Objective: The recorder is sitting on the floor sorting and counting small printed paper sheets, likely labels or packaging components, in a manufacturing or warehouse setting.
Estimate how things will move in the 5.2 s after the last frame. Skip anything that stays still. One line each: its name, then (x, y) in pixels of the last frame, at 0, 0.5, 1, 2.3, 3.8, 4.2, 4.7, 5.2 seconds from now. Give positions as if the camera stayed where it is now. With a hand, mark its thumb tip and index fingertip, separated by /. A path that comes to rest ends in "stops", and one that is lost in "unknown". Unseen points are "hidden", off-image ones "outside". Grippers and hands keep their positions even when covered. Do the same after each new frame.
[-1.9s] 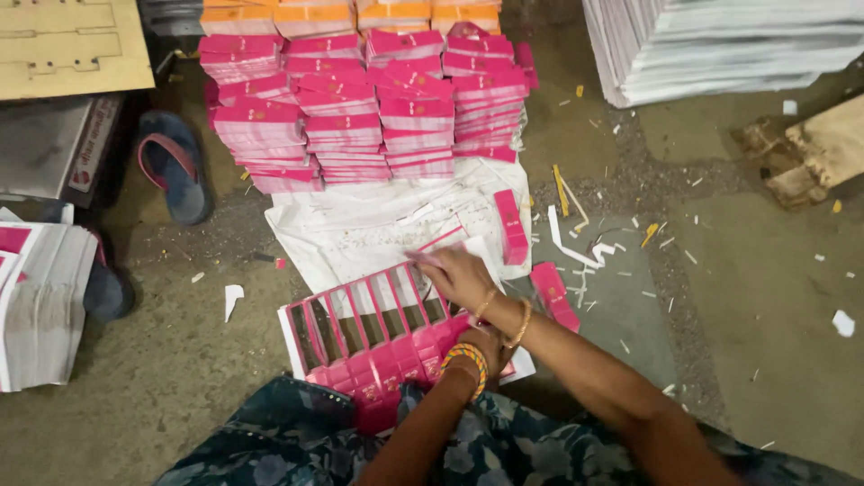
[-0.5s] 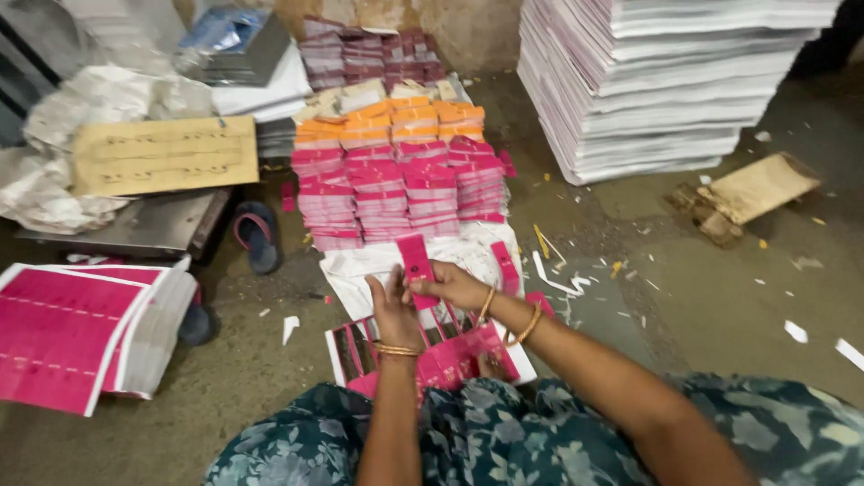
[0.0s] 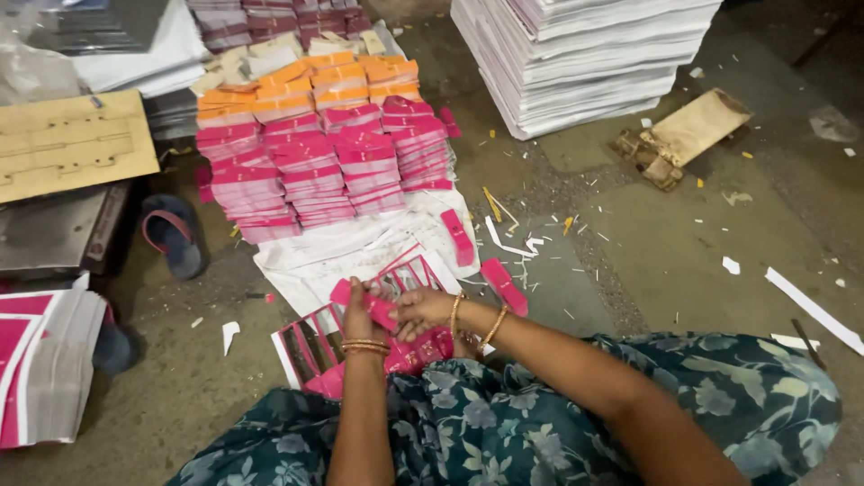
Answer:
bundle of pink labels: (367, 305) (368, 297) (386, 297) (400, 278) (401, 284) (378, 281) (392, 295) (426, 305)
bundle of pink labels: (504, 286) (511, 289) (522, 291) hidden hidden hidden hidden hidden
left hand: (351, 279)/(367, 287) (363, 271)/(378, 285) (383, 270)/(393, 284) (401, 267)/(410, 261) (401, 267)/(406, 254) (376, 262)/(378, 255) (379, 282)/(366, 272) (416, 324)/(410, 302)
right hand: (393, 315)/(392, 319) (507, 294)/(530, 279) (515, 299)/(531, 284) (400, 294)/(415, 271) (425, 240)/(426, 235) (411, 259)/(423, 243) (407, 306)/(407, 297) (440, 311)/(428, 294)

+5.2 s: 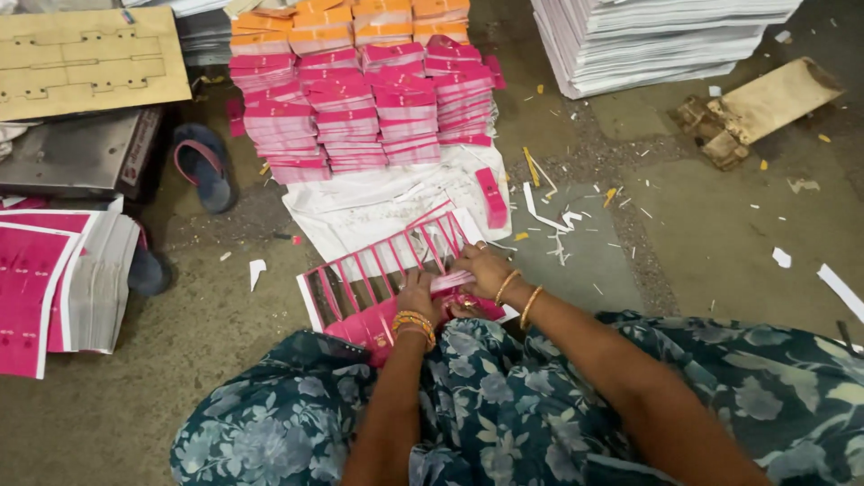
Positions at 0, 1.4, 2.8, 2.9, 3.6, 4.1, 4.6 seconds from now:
bundle of pink labels: (451, 282) (425, 225) (470, 147) stops
bundle of pink labels: (491, 197) (491, 197) (491, 197) (491, 197) (495, 188) (498, 196) (416, 217)
left hand: (438, 301)/(433, 277) (404, 244)/(383, 226) (385, 232)/(379, 228) (385, 231)/(379, 227) (386, 230)/(379, 222) (382, 232)/(377, 223) (417, 231)/(435, 230)
right hand: (466, 290)/(454, 271) (455, 214)/(448, 196) (495, 167)/(494, 160) (492, 155)/(495, 152) (495, 213)/(509, 206) (494, 210)/(510, 209) (431, 256)/(444, 249)

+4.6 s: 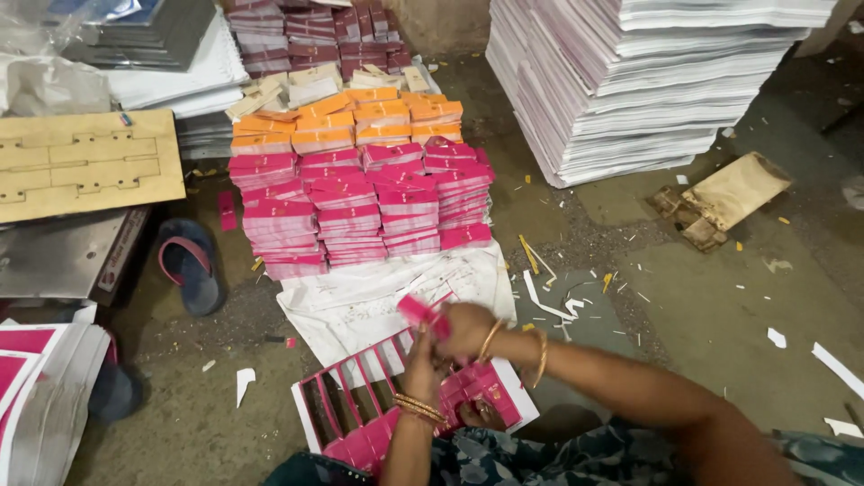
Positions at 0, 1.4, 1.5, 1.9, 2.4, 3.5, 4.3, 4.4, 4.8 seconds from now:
bundle of pink labels: (424, 316) (467, 236) (468, 236) (476, 232) (499, 230) (459, 222) hidden hidden hidden
stack of partly stripped pink die-cut sheets: (412, 392) (412, 392) (412, 392) (412, 392) (412, 392) (412, 392) (399, 373) (403, 373) (412, 363)
left hand: (422, 326)/(438, 321) (392, 325)/(388, 324) (391, 326)/(387, 324) (390, 324)/(385, 321) (388, 329)/(383, 326) (387, 333)/(382, 329) (314, 415)/(287, 434) (316, 421)/(290, 442) (336, 405)/(316, 430)
right hand: (438, 353)/(450, 342) (468, 220)/(485, 221) (467, 218)/(485, 224) (485, 243)/(500, 253) (495, 244)/(494, 249) (461, 255)/(459, 248) (379, 355)/(381, 351) (369, 383)/(367, 376) (386, 394)/(370, 373)

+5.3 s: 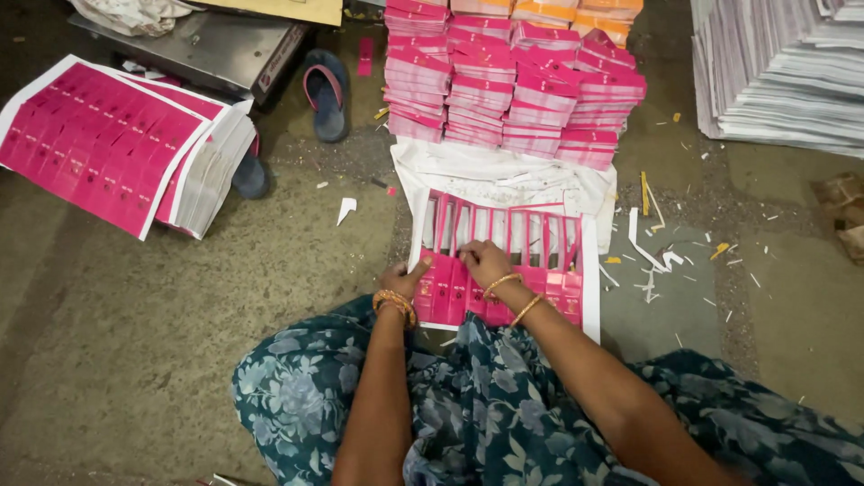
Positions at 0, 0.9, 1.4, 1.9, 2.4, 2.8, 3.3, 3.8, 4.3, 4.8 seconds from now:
left hand: (429, 260)/(423, 270) (429, 245)/(423, 277) (427, 259)/(409, 281) (431, 274)/(421, 287) (429, 268)/(429, 276) (432, 277)/(434, 277) (433, 287)/(432, 287) (435, 288)/(437, 285) (429, 279)/(415, 277) (427, 272)/(422, 286)
right hand: (464, 255)/(461, 249) (457, 248)/(462, 260) (455, 247)/(459, 257) (447, 267)/(452, 264) (435, 312)/(439, 262) (438, 307)/(443, 251) (441, 298)/(446, 268) (445, 296)/(448, 267) (447, 292)/(443, 255) (443, 280)/(440, 282)

